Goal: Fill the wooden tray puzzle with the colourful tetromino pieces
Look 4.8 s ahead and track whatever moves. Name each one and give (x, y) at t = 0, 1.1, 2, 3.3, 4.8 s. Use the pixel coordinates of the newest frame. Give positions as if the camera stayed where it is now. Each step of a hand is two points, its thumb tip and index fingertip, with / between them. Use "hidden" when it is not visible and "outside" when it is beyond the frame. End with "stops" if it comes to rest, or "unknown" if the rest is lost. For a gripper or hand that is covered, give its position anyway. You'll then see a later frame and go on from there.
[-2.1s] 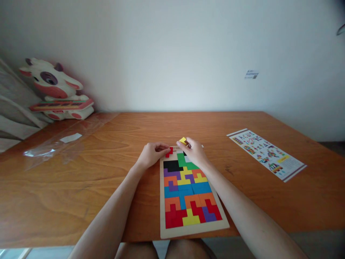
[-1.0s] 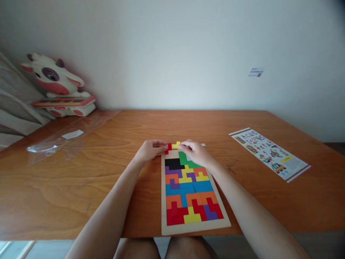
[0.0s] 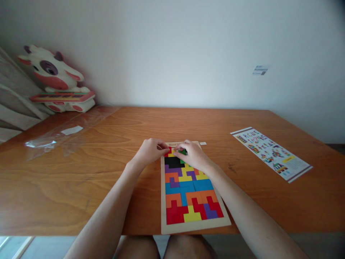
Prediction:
yellow puzzle piece: (172, 153) (172, 153) (177, 143) (176, 143) (167, 149)
left hand: (169, 150)/(168, 151) (169, 149)/(165, 149) (170, 151)/(169, 150) (174, 141)/(174, 140) (166, 142)/(166, 143)
right hand: (174, 153)/(174, 151) (173, 155)/(174, 150) (178, 144)/(179, 141) (179, 142)/(177, 140) (173, 154)/(173, 150)

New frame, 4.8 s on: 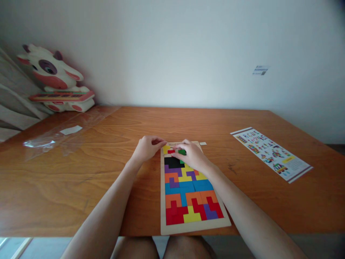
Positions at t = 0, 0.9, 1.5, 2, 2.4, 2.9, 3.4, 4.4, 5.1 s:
red puzzle piece: (172, 152) (174, 150) (176, 143) (179, 144) (175, 146) (178, 142) (174, 145) (174, 146) (174, 149)
left hand: (165, 142)/(165, 143) (167, 144)/(165, 146) (167, 143)/(166, 144) (168, 148)/(166, 143) (170, 146)/(170, 144) (166, 147)/(170, 145) (174, 144)/(176, 143) (172, 144)/(174, 143) (171, 145)/(172, 145)
right hand: (172, 154)/(172, 150) (172, 153)/(175, 151) (178, 147)/(178, 141) (180, 146)/(173, 139) (178, 149)/(174, 143) (179, 145)/(178, 146) (175, 147)/(175, 142) (177, 146)/(176, 143) (175, 150)/(174, 149)

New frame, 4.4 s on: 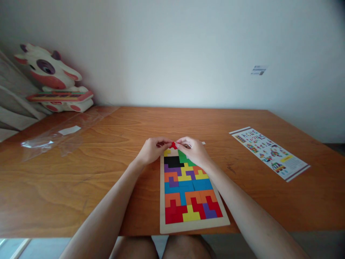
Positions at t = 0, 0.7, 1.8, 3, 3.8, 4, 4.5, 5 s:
small white puzzle piece: (203, 142) (203, 142) (193, 138) (202, 143) (186, 142) (178, 148) stops
left hand: (171, 144)/(173, 143) (171, 145)/(172, 145) (171, 147)/(166, 145) (170, 147)/(169, 146) (173, 151)/(177, 149) (174, 151)/(177, 150) (174, 151)/(183, 148) (169, 141)/(177, 144)
right hand: (177, 145)/(175, 143) (174, 149)/(173, 149) (192, 138)/(194, 132) (203, 144)/(203, 143) (188, 143)/(184, 140) (179, 149)/(175, 149) (177, 153)/(175, 154) (220, 129)/(215, 131)

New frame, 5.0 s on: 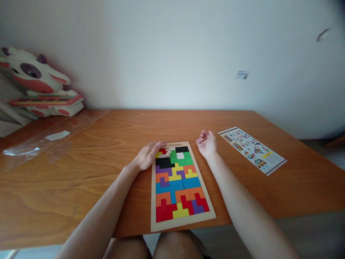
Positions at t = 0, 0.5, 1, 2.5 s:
wooden puzzle tray: (179, 183) (179, 183) (179, 183) (125, 163)
left hand: (160, 144)/(168, 146) (173, 155)/(169, 142) (164, 150)/(162, 142) (106, 145)/(112, 139)
right hand: (208, 131)/(203, 132) (199, 129)/(196, 134) (214, 170)/(211, 171) (96, 171)/(96, 171)

